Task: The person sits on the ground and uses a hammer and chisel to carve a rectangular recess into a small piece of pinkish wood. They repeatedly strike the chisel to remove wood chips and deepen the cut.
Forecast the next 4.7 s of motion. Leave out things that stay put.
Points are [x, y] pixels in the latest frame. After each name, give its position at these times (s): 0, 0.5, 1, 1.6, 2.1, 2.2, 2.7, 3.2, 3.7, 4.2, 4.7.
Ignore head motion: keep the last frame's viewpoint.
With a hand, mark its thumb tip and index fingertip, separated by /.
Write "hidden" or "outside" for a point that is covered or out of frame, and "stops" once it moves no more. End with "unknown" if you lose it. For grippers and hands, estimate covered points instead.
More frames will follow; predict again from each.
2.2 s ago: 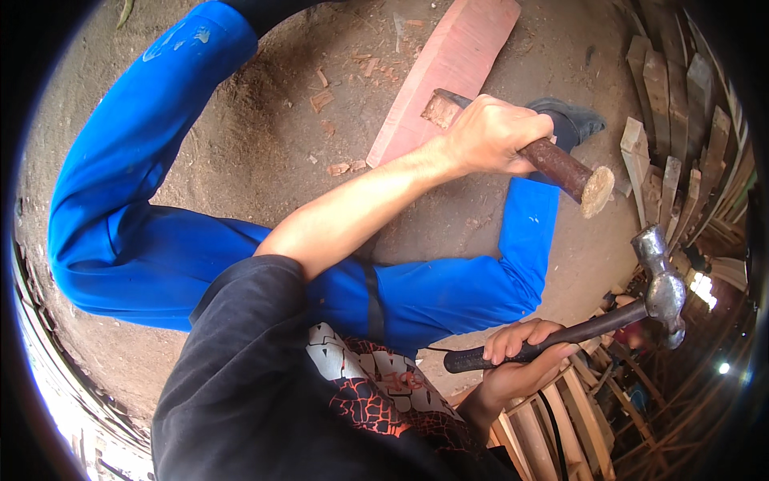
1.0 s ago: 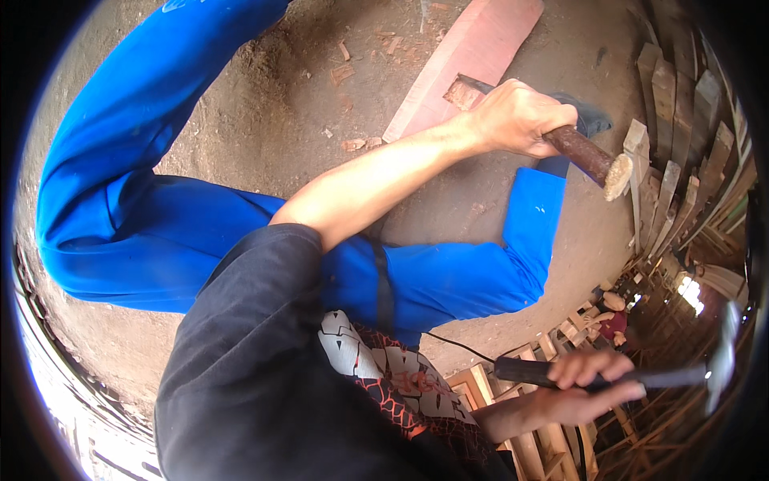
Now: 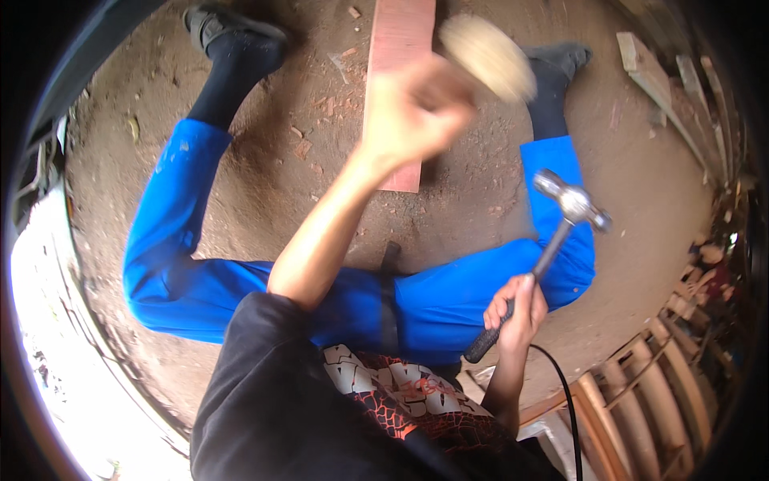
ball-peen hammer with black handle: [541, 267] [456, 243] [492, 243] [517, 233] [504, 209] [490, 206] [462, 224] [454, 227] [440, 222] stops
chisel with brown wooden handle: [433, 91] [355, 127] [380, 144] [335, 133] [343, 146] [348, 143] [343, 76] [378, 106] [379, 99] [382, 110] [376, 123]
pinkish wood piece with square recess: [396, 66] [396, 66] [403, 82] [406, 84] [417, 163] [408, 157] stops
left hand: [451, 101]/[449, 90] [403, 135]/[346, 103] [413, 160]/[371, 101] [353, 155]/[351, 79] [346, 170]/[394, 119] [359, 157]/[389, 107] [375, 70]/[370, 88] [411, 108]/[403, 115] [411, 110]/[414, 108] [425, 119]/[413, 121] [414, 134]/[417, 126]
right hand: [525, 276]/[507, 292] [439, 251]/[443, 266] [477, 244]/[476, 254] [497, 237]/[496, 247] [482, 211]/[485, 224] [471, 210]/[473, 222] [440, 225]/[444, 239] [431, 223]/[437, 236] [414, 223]/[421, 233] stops

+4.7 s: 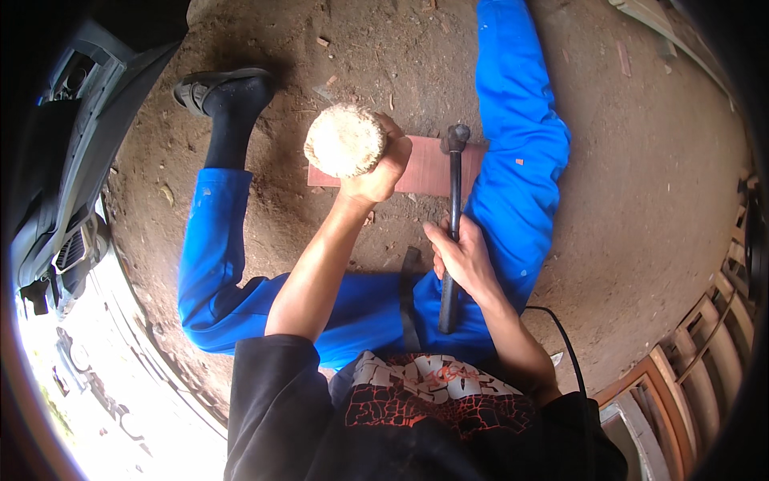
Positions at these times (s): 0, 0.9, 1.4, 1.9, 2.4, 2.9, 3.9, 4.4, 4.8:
ball-peen hammer with black handle: [454, 221] [577, 261] [629, 329] [713, 391] [640, 284] [595, 275] [613, 278] hidden [655, 310]
chisel with brown wooden handle: [361, 144] [464, 132] [445, 107] [453, 122] [453, 139] [436, 136] [444, 140] [443, 128] [457, 137]
left hand: [398, 144]/[401, 135] [497, 131]/[478, 121] [476, 108]/[459, 88] [475, 120]/[455, 114] [480, 138]/[457, 136] [468, 133]/[445, 129] [472, 141]/[451, 128] [469, 133]/[447, 113] [477, 142]/[459, 124]
right hand: [428, 225]/[442, 235] [608, 307]/[564, 311] [653, 348]/[593, 325] unknown

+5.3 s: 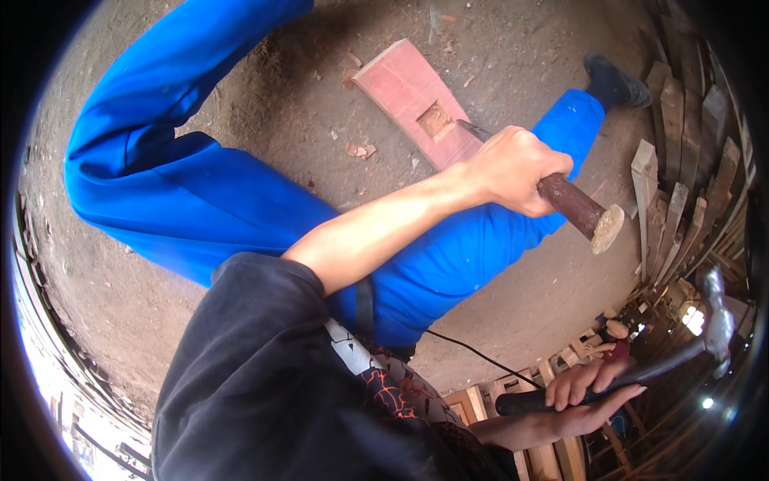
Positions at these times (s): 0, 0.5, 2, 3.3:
ball-peen hammer with black handle: [637, 378] [610, 344] [581, 316] [566, 456]
chisel with brown wooden handle: [537, 178] [530, 167] [523, 152] [506, 292]
left hand: [550, 193]/[549, 177] [553, 186]/[540, 171] [541, 176]/[542, 156] [503, 311]/[508, 296]
right hand: [641, 391]/[602, 384] [613, 363]/[571, 361] [600, 337]/[551, 344] outside/[585, 464]

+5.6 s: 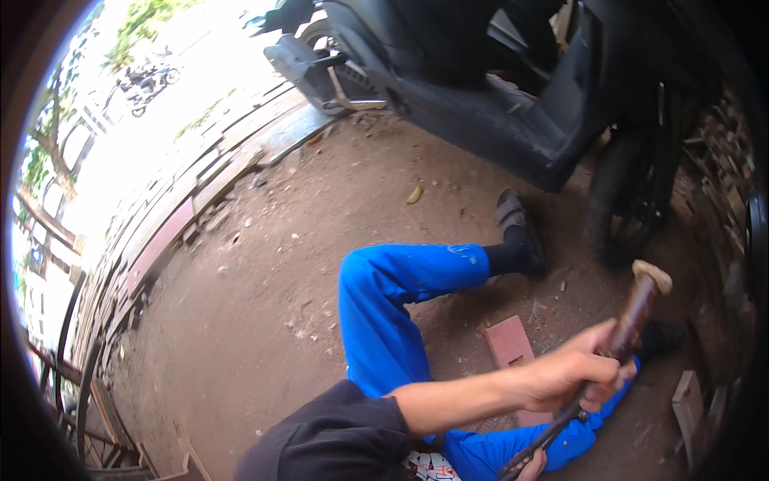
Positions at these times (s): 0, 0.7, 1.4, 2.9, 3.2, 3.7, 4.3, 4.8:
ball-peen hammer with black handle: [535, 447] [560, 401] [531, 433] [535, 427] stops
chisel with brown wooden handle: [607, 358] hidden [620, 323] [539, 413] [534, 415] [538, 416] [539, 413] [543, 408]
left hand: [616, 382]/[637, 337] [659, 461]/[674, 431] [644, 325]/[635, 330] [550, 434]/[550, 423] [537, 442]/[541, 429] [531, 443]/[545, 431] [543, 441]/[549, 429] [545, 433]/[555, 421]
right hand: [549, 436]/[536, 448] [527, 437]/[521, 447] [524, 427]/[519, 433] [529, 420]/[522, 428] [527, 427]/[522, 428] [528, 426]/[523, 428] [522, 429]/[518, 427] [534, 436]/[529, 424]

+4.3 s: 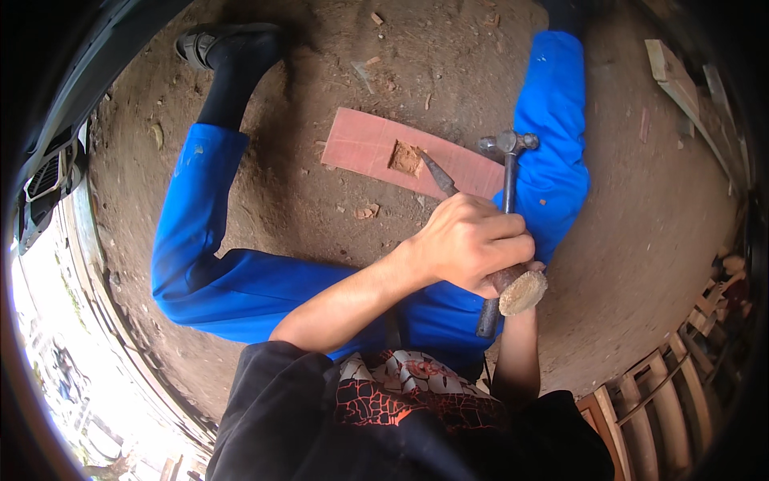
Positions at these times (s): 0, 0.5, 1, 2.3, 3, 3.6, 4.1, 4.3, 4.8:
ball-peen hammer with black handle: [506, 216] [508, 211] [527, 218] [674, 366] [562, 294] [489, 232] [493, 221] [493, 242] [488, 269]
chisel with brown wooden handle: [481, 233] [483, 216] [480, 211] [474, 162] [471, 175] [462, 176] [451, 185] [460, 171] [434, 168]
left hand: [519, 271]/[515, 253] [515, 251]/[516, 230] [519, 244]/[513, 221] [533, 176]/[518, 154] [525, 190]/[506, 169] [512, 190]/[495, 168] [505, 192]/[487, 171] [505, 185]/[490, 165] [487, 160]/[464, 166]
right hand: [488, 233]/[482, 231] [510, 235]/[494, 215] [531, 230]/[514, 238] [681, 390]/[633, 385] [567, 296]/[547, 323] [490, 258]/[490, 288] [476, 260]/[484, 274] [487, 259]/[488, 288] [481, 270]/[481, 304]

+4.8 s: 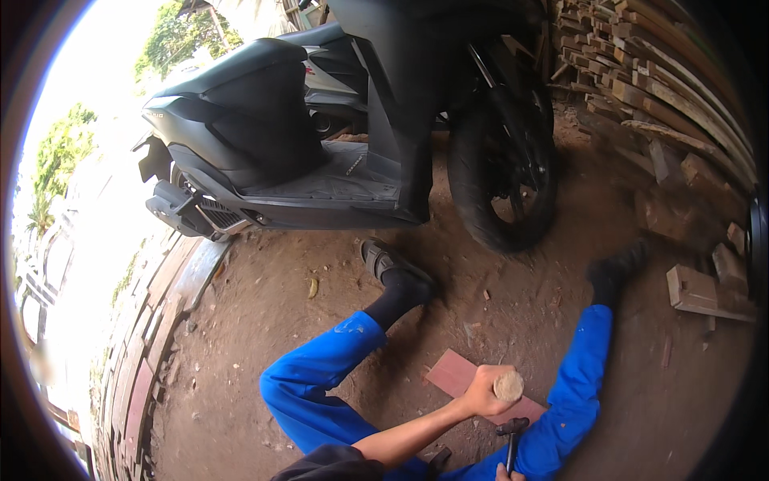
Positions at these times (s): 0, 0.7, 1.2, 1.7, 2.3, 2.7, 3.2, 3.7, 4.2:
ball-peen hammer with black handle: [511, 465] [510, 469] [508, 470] [511, 468] [653, 458] [639, 447] [604, 442] [634, 447] [622, 442]
chisel with brown wooden handle: [496, 390] [486, 361] [495, 366] [496, 372] [525, 383] [524, 382] [525, 382] [533, 391] [521, 386]
left hand: [524, 389]/[512, 391] [501, 348]/[495, 357] [509, 359]/[505, 362] [517, 370]/[512, 366] [545, 389]/[538, 376] [546, 390]/[545, 374] [545, 389]/[544, 374] [549, 399]/[548, 386] [539, 393]/[542, 375]
right hand: [505, 465]/outside [503, 466]/outside [501, 465]/outside [506, 463]/outside [651, 461]/[616, 471] [655, 452]/[620, 474] [614, 448]/[586, 477] [646, 447]/[611, 470] [624, 448]/[597, 471]

